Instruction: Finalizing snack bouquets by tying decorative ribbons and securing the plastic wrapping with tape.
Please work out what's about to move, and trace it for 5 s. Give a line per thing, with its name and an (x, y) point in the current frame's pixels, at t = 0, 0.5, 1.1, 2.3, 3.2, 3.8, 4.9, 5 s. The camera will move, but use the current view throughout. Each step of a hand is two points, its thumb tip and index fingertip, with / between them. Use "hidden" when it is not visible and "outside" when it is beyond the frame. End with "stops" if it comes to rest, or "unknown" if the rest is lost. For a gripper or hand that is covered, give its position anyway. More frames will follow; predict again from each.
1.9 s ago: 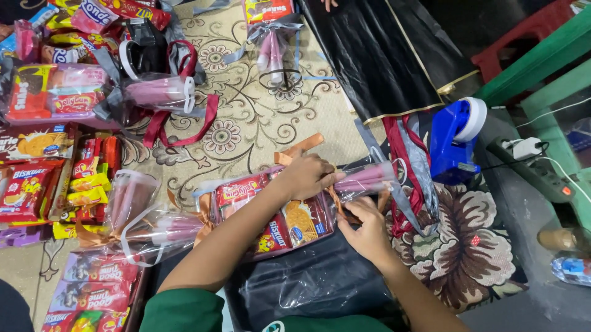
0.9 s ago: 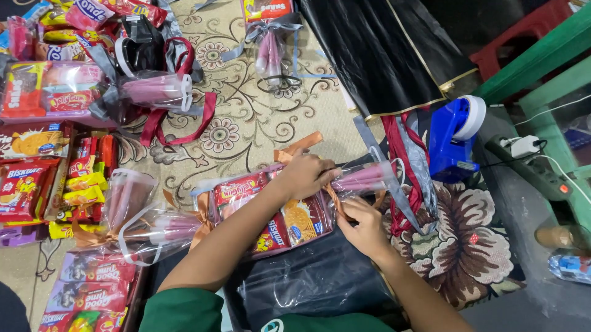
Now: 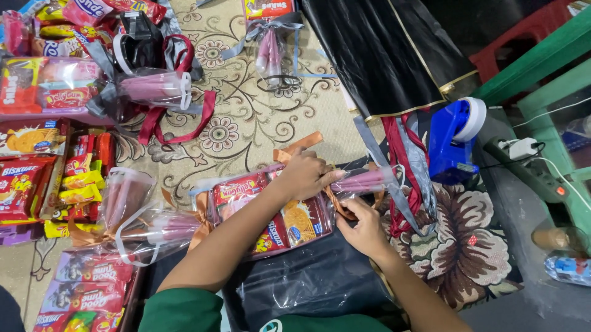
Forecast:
left hand: (342, 174)/(322, 183) (341, 172)/(320, 183) (331, 202)/(322, 188) (318, 179)/(324, 174) (324, 167)/(324, 165) (328, 167)/(328, 166) (337, 155)/(331, 161) (336, 175)/(325, 177)
right hand: (337, 214)/(339, 207) (337, 216)/(337, 209) (334, 215)/(334, 206) (332, 211)/(330, 207) (341, 215)/(337, 220) (340, 212)/(338, 216) stops

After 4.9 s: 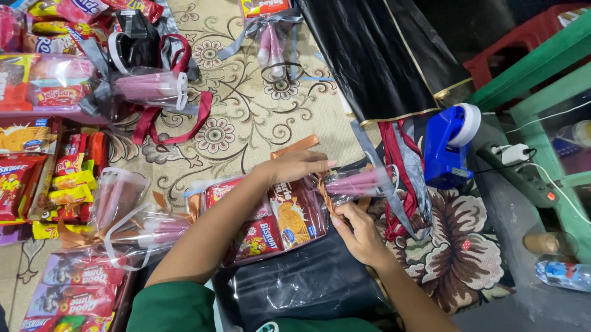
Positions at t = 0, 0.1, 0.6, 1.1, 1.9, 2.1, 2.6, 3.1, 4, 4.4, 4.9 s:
orange satin ribbon: (323, 191) (323, 191) (320, 190) (323, 191) (332, 205) (326, 191) (328, 192) (328, 194) (322, 192) (328, 193) (326, 196)
left hand: (334, 158)/(328, 164) (333, 178)/(322, 180) (323, 178)/(320, 178) (316, 165)/(319, 164) (332, 186)/(324, 163) (328, 190)/(324, 167) (330, 193)/(318, 170) (319, 198)/(321, 174) (321, 191)/(326, 186) (323, 189)/(323, 188) (318, 177)/(313, 178)
right hand: (333, 217)/(334, 219) (331, 220)/(333, 219) (326, 220)/(331, 228) (337, 225)/(341, 233) (344, 203)/(348, 203) (328, 199)/(332, 191) (335, 197)/(329, 185) (336, 202)/(330, 188) (326, 206)/(328, 194) (338, 208)/(341, 212) (341, 222)/(354, 233)

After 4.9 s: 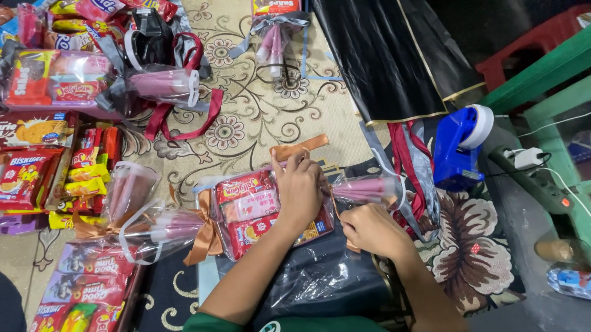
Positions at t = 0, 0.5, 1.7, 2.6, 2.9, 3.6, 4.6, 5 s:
orange satin ribbon: (332, 196) (331, 191) (320, 172) (333, 176) (331, 171) (334, 176) (331, 181) (333, 190)
left hand: (325, 176)/(320, 177) (327, 169)/(314, 178) (321, 174)/(328, 179) (327, 187)/(324, 188) (310, 167)/(311, 178) (337, 185)/(333, 171) (335, 189)/(332, 189) (334, 190)/(331, 188)
right hand: (347, 222)/(360, 233) (335, 221)/(342, 226) (321, 207)/(322, 186) (330, 204)/(343, 167) (330, 204)/(345, 164) (326, 206)/(339, 168) (329, 208)/(342, 181) (356, 193)/(358, 191)

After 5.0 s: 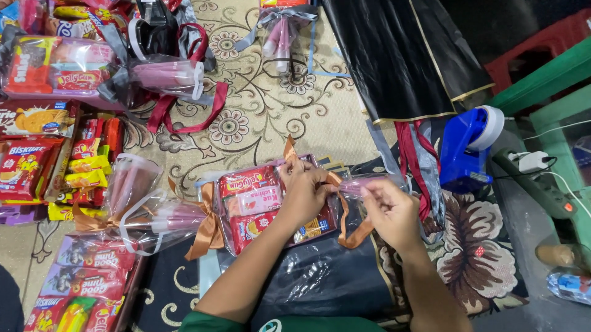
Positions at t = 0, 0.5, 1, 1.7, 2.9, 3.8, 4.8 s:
right hand: (362, 193)/(365, 191) (350, 209)/(349, 208) (377, 233)/(363, 215) (363, 213)/(361, 215) (355, 216)/(350, 212) (354, 208)/(340, 207) (354, 219)/(354, 205)

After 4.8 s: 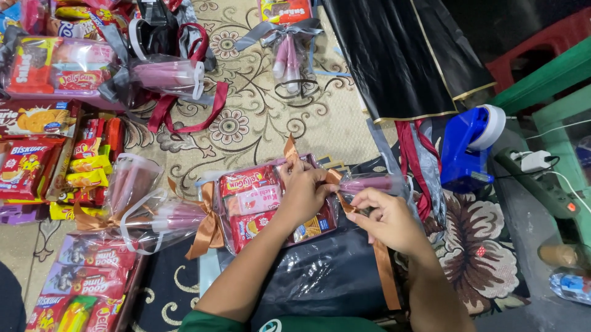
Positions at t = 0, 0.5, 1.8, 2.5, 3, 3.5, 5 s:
right hand: (355, 218)/(355, 205) (353, 209)/(340, 201) (346, 194)/(347, 183) (338, 200)/(338, 195) (342, 195)/(339, 195) (346, 189)/(346, 187) (350, 189)/(344, 184)

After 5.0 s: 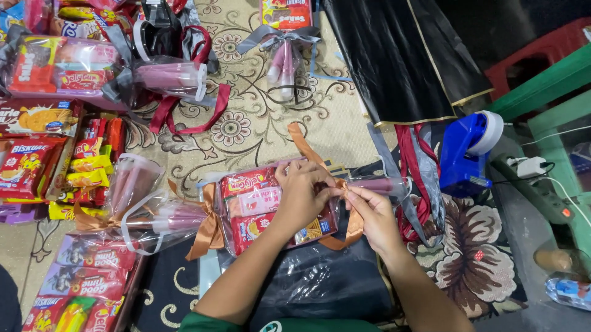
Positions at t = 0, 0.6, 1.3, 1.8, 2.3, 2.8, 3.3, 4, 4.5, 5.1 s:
left hand: (340, 194)/(333, 189) (344, 193)/(336, 186) (340, 189)/(335, 186) (337, 184)/(333, 184) (342, 187)/(337, 186) (341, 186)/(336, 186) (342, 183)/(337, 184) (333, 173)/(338, 174) (330, 168)/(335, 170) (331, 168)/(334, 169)
right hand: (351, 192)/(344, 187) (353, 198)/(346, 204) (348, 198)/(353, 202) (366, 206)/(367, 204) (360, 209)/(356, 196) (351, 208)/(344, 209) (346, 211)/(334, 209) (344, 218)/(341, 212) (342, 222)/(339, 218) (341, 222)/(338, 222)

